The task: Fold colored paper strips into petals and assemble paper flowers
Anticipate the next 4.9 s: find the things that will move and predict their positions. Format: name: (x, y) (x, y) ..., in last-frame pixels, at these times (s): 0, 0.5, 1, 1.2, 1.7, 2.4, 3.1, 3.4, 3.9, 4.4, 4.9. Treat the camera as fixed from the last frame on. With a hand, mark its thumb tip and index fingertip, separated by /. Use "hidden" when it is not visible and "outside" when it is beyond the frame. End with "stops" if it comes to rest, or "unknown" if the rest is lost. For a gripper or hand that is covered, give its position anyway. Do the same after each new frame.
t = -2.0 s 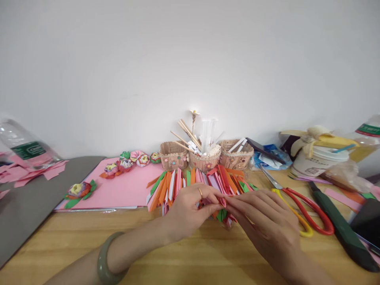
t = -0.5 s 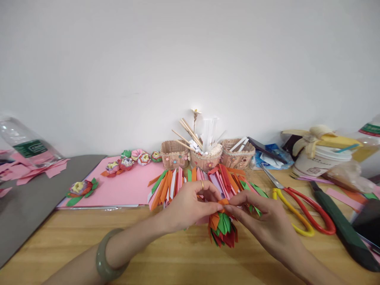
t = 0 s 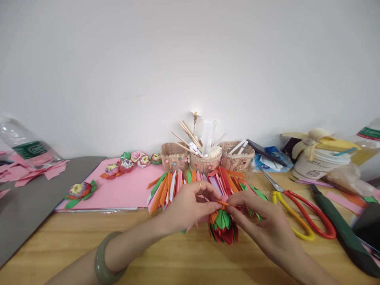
multicolored paper lotus flower: (223, 224) (221, 224) (222, 220) (220, 206) (222, 208) (219, 204) (229, 216) (229, 221) (228, 215) (227, 218) (228, 230)
left hand: (222, 206)/(219, 202) (222, 207)/(216, 207) (226, 202)/(222, 203) (219, 194)/(218, 198) (216, 195)/(218, 202) (211, 187)/(210, 192) (228, 203)/(226, 200) (231, 212)/(225, 205) (226, 211)/(225, 209) (226, 212)/(226, 212) (234, 217)/(224, 216)
right hand: (228, 207)/(226, 211) (225, 210)/(222, 213) (230, 207)/(225, 206) (233, 202)/(231, 209) (227, 205)/(234, 220) (230, 209)/(239, 226) (228, 201)/(224, 189) (225, 205)/(223, 203) (228, 215)/(230, 211) (231, 214)/(237, 220) (231, 214)/(238, 221)

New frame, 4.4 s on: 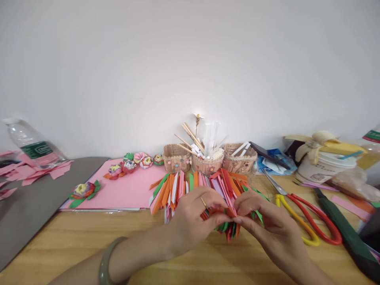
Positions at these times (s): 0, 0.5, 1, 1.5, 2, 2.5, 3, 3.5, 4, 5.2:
multicolored paper lotus flower: (229, 221) (230, 232) (227, 235) (225, 230) (215, 255) (221, 247) (225, 214) (221, 214) (222, 213) (226, 232)
left hand: (229, 215)/(229, 214) (236, 220)/(227, 218) (232, 216)/(228, 210) (225, 210)/(226, 213) (221, 212)/(223, 212) (220, 253)/(221, 259) (228, 210)/(221, 203) (228, 214)/(227, 205) (222, 207)/(227, 201) (225, 215)/(220, 211)
right hand: (234, 217)/(239, 222) (234, 216)/(240, 224) (230, 212)/(236, 220) (230, 210)/(229, 212) (227, 208)/(224, 211) (230, 209)/(229, 211) (231, 202)/(226, 197) (232, 212)/(223, 205) (232, 208)/(229, 208) (229, 215)/(226, 218)

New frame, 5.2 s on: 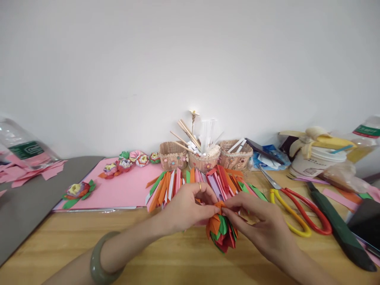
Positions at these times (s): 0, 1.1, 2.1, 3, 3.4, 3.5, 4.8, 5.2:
multicolored paper lotus flower: (221, 227) (213, 195) (215, 200) (217, 197) (213, 194) (216, 200) (226, 203) (224, 209)
left hand: (221, 210)/(216, 207) (225, 212)/(222, 184) (226, 212)/(218, 184) (205, 179)/(227, 193) (206, 178)/(220, 190) (207, 181)/(224, 197) (222, 198)/(225, 196) (219, 201)/(221, 202)
right hand: (225, 210)/(222, 214) (230, 202)/(229, 213) (223, 202)/(230, 217) (226, 208)/(221, 182) (217, 222)/(229, 178) (214, 228)/(226, 176) (258, 187)/(234, 183) (223, 190)/(217, 187)

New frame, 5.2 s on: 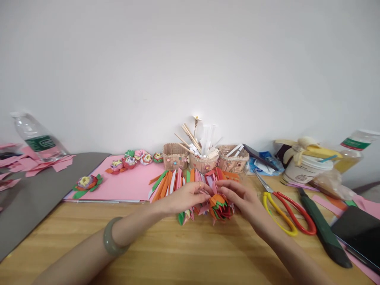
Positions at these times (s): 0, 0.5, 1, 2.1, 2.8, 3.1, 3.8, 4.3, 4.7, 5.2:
multicolored paper lotus flower: (220, 204) (218, 205) (213, 215) (209, 211) (210, 211) (212, 204) (210, 191) (208, 191) (208, 182) (214, 200)
left hand: (215, 197)/(217, 198) (211, 199)/(222, 200) (217, 200)/(213, 199) (209, 198)/(209, 197) (210, 198)/(205, 196) (219, 216)/(222, 195) (220, 204)/(219, 181) (218, 205)/(214, 181) (214, 191)/(212, 173) (212, 188)/(219, 191)
right hand: (220, 188)/(214, 186) (217, 192)/(213, 192) (213, 197)/(216, 202) (213, 201)/(212, 203) (215, 200)/(214, 204) (224, 199)/(219, 202) (217, 194)/(220, 207) (216, 195)/(221, 209) (226, 185)/(229, 194) (219, 192)/(216, 198)

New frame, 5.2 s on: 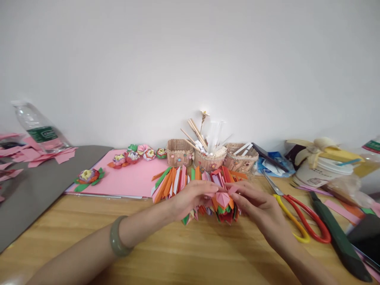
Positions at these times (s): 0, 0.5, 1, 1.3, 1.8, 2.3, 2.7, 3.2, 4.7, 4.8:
multicolored paper lotus flower: (223, 202) (223, 207) (224, 217) (222, 220) (219, 221) (219, 222) (220, 214) (217, 192) (224, 191) (226, 196)
left hand: (223, 190)/(228, 193) (225, 195)/(222, 199) (228, 199)/(220, 198) (231, 200)/(220, 200) (228, 199)/(218, 202) (217, 204)/(217, 201) (225, 199)/(224, 189) (227, 207)/(223, 178) (225, 190)/(226, 181) (228, 197)/(230, 187)
right hand: (229, 194)/(225, 200) (224, 198)/(223, 198) (225, 200)/(220, 200) (223, 202)/(226, 206) (222, 203)/(223, 207) (222, 205)/(221, 208) (227, 204)/(224, 204) (240, 194)/(236, 194) (238, 187)/(229, 184) (236, 188)/(229, 188)

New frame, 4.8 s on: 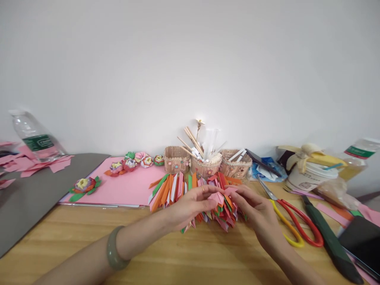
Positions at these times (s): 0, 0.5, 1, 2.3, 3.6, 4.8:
multicolored paper lotus flower: (221, 201) (221, 209) (221, 218) (216, 224) (214, 203) (217, 200)
left hand: (222, 202)/(224, 192) (218, 202)/(225, 196) (225, 203)/(215, 205) (217, 208)/(211, 207) (210, 209)/(215, 191) (216, 203)/(229, 198)
right hand: (229, 193)/(223, 194) (225, 202)/(220, 198) (222, 205)/(225, 209) (217, 206)/(218, 213) (221, 200)/(225, 217) (233, 193)/(226, 190)

